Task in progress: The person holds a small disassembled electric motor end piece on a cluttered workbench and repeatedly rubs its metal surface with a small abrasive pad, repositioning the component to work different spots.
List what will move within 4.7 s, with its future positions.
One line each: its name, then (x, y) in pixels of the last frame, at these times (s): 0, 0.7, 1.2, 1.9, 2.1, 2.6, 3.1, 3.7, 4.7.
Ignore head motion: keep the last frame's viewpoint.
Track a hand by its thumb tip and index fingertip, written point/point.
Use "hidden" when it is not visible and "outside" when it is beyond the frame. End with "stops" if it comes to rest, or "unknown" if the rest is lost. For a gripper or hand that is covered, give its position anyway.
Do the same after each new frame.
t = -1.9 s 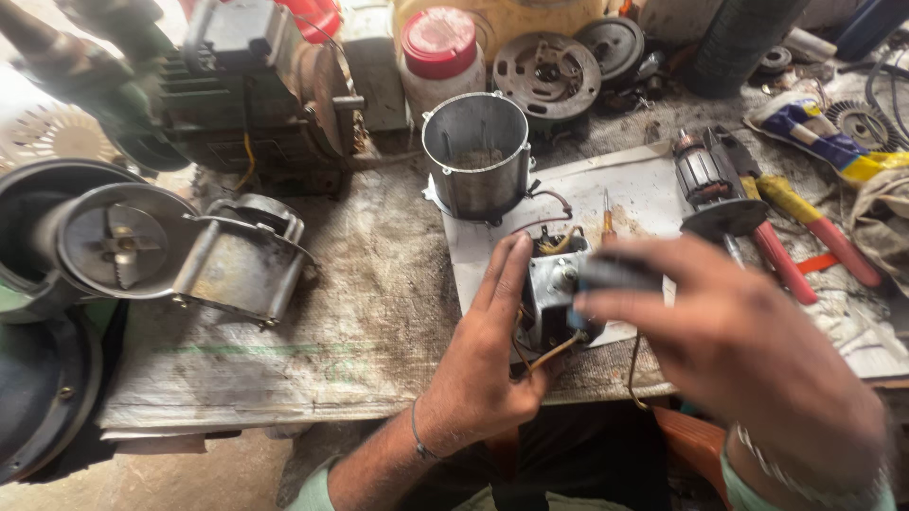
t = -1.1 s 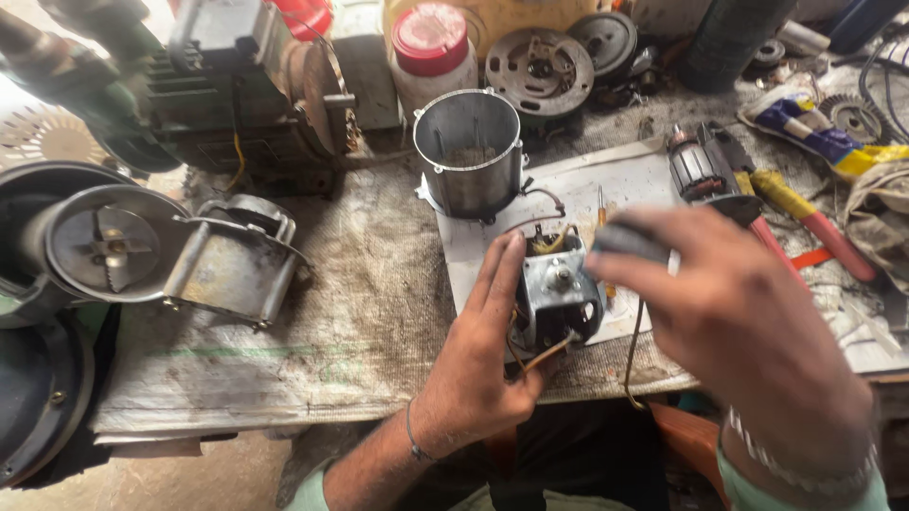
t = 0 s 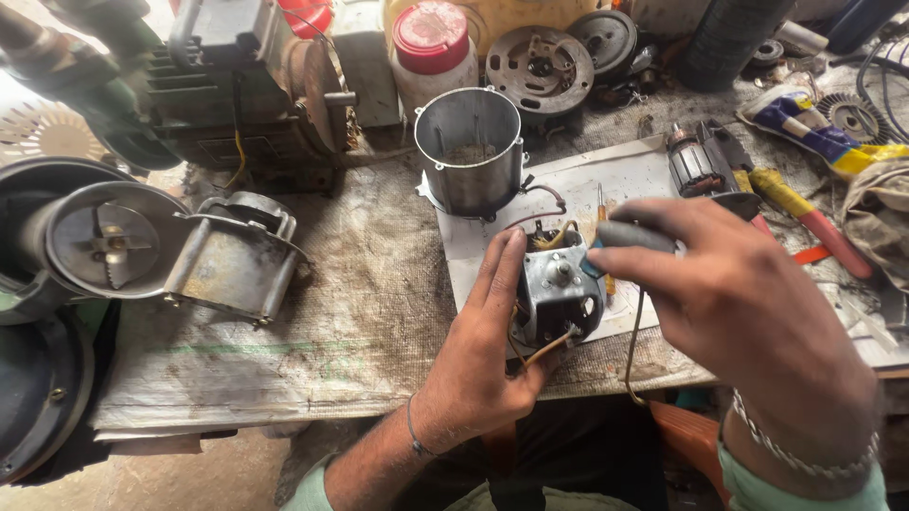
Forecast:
dark gray abrasive pad with blue backing: (628, 244) (629, 237) (626, 250) (621, 257) (624, 242) (610, 266) (611, 270) (618, 256) (619, 255)
right hand: (649, 277)/(601, 257) (639, 266)/(594, 250) (639, 280)/(599, 273) (637, 288)/(591, 267) (640, 281)/(595, 264) (636, 296)/(574, 276) (634, 297)/(579, 280) (634, 285)/(588, 273) (637, 299)/(589, 277)

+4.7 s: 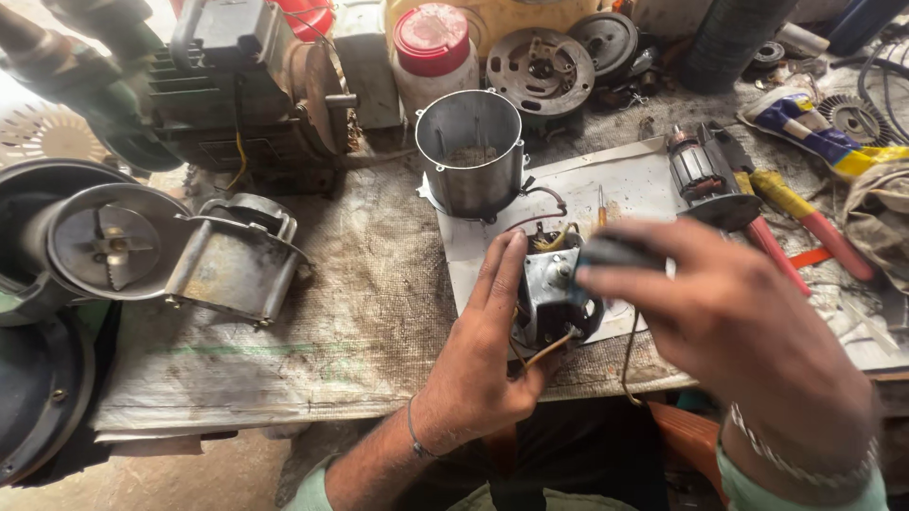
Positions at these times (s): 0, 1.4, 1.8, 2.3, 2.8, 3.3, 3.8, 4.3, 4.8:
dark gray abrasive pad with blue backing: (619, 257) (620, 253) (612, 283) (599, 285) (636, 262) (690, 240) (702, 244) (674, 229) (636, 262)
left hand: (545, 355)/(509, 231) (560, 354)/(509, 236) (554, 355)/(508, 237) (554, 354)/(505, 236) (558, 354)/(508, 236) stops
right hand: (638, 301)/(590, 279) (618, 299)/(601, 266) (605, 329)/(587, 296) (587, 327)/(568, 296) (629, 300)/(603, 272) (694, 234)/(688, 211) (712, 224)/(693, 211) (681, 269)/(665, 189) (683, 282)/(658, 187)

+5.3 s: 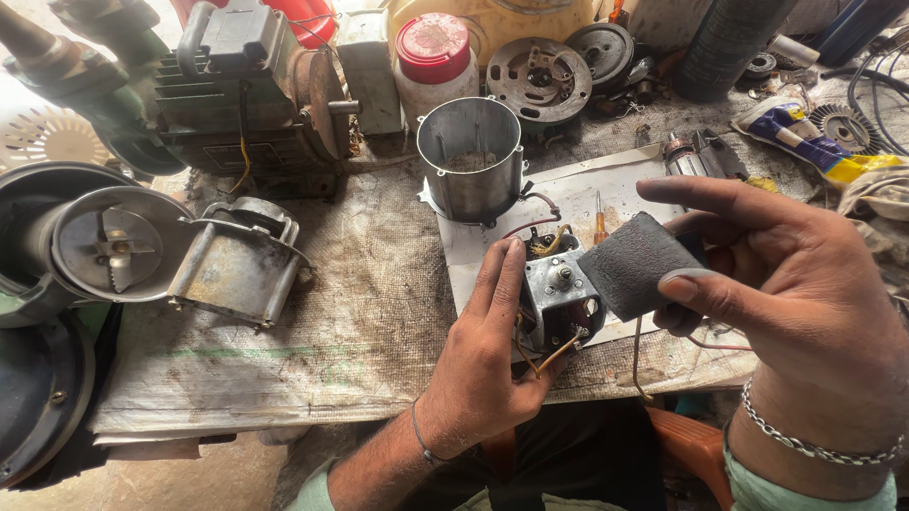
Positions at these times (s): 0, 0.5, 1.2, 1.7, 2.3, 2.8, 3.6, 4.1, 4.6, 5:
dark gray abrasive pad with blue backing: (639, 265) (652, 272) (662, 245) (660, 256) (656, 249) (641, 298) (634, 322) (658, 272) (629, 253) (619, 286)
right hand: (680, 285)/(653, 192) (705, 278)/(665, 200) (690, 278)/(670, 209) (689, 246)/(681, 235) (663, 306)/(658, 203) (670, 362)/(639, 246) (664, 359)/(644, 229) (670, 325)/(660, 281) (643, 290)/(630, 255) (617, 328)/(596, 293)

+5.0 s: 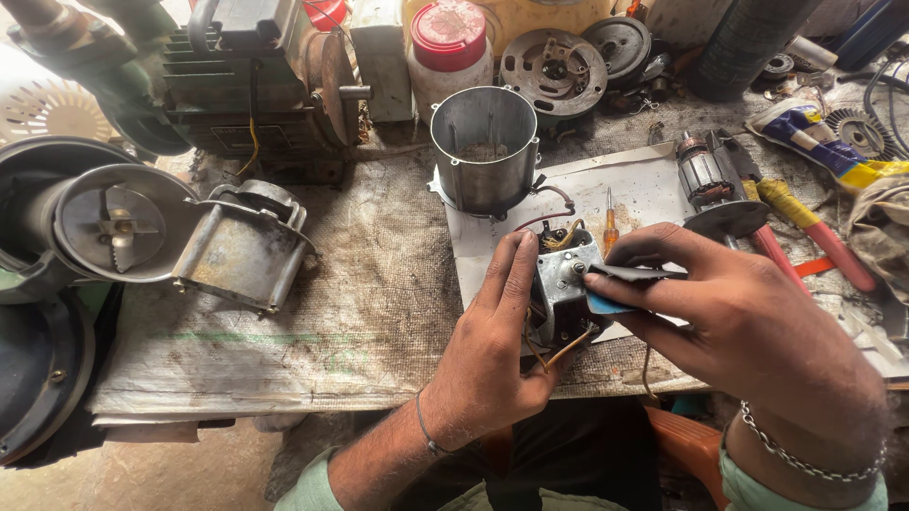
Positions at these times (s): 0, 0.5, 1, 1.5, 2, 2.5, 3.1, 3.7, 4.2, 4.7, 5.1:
dark gray abrasive pad with blue backing: (625, 284) (626, 281) (614, 275) (621, 274) (618, 288) (707, 318) (670, 297) (625, 270) (617, 277) (620, 264) (621, 269)
left hand: (566, 351)/(521, 234) (561, 351)/(519, 235) (561, 350)/(518, 232) (584, 359)/(522, 234) (567, 351)/(524, 235) stops
right hand: (622, 326)/(602, 290) (622, 322)/(615, 306) (641, 301)/(620, 285) (631, 310)/(613, 280) (610, 322)/(601, 289) (679, 342)/(663, 308) (641, 310)/(625, 287) (634, 292)/(612, 274) (631, 302)/(603, 276) (636, 291)/(610, 257) (631, 302)/(597, 272)

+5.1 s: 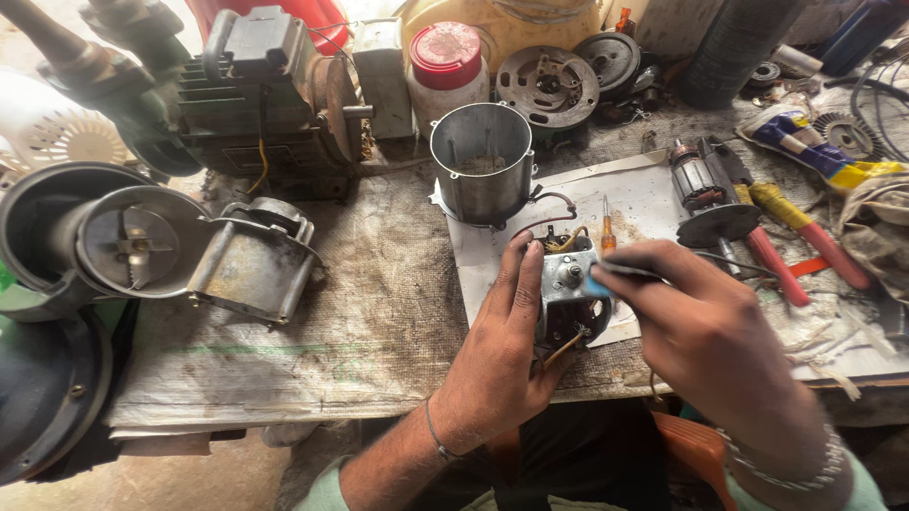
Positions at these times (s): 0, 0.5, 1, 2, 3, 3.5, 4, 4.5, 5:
dark gray abrasive pad with blue backing: (619, 274) (615, 271) (618, 289) (619, 277) (619, 277) (611, 288) (610, 291) (607, 296) (608, 288)
right hand: (631, 306)/(596, 277) (627, 299)/(604, 272) (621, 299)/(602, 281) (626, 309)/(586, 277) (634, 303)/(603, 267) (635, 314)/(595, 276) (622, 309)/(586, 278) (610, 314)/(591, 289) (622, 321)/(585, 285)

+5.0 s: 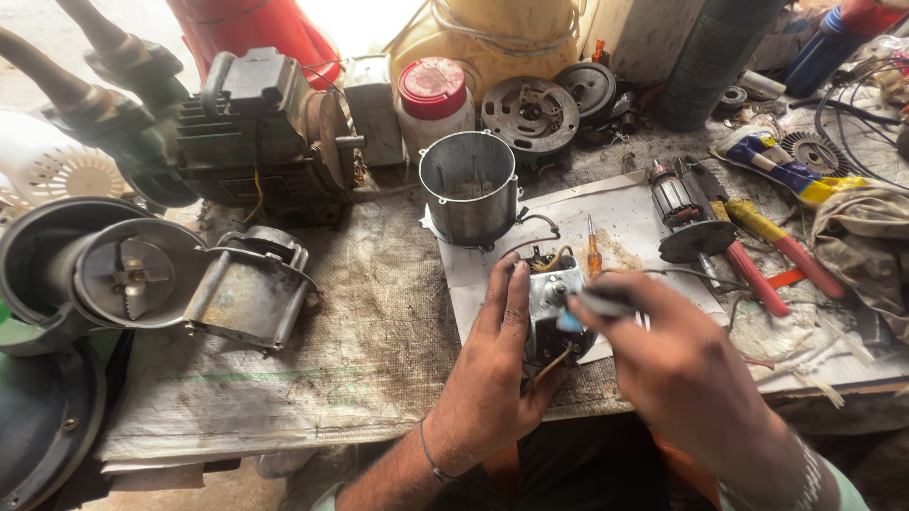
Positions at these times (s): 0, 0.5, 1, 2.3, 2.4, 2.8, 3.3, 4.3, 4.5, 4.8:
dark gray abrasive pad with blue backing: (598, 305) (599, 295) (604, 291) (597, 307) (601, 293) (599, 295) (602, 287) (604, 304) (602, 298) (607, 307)

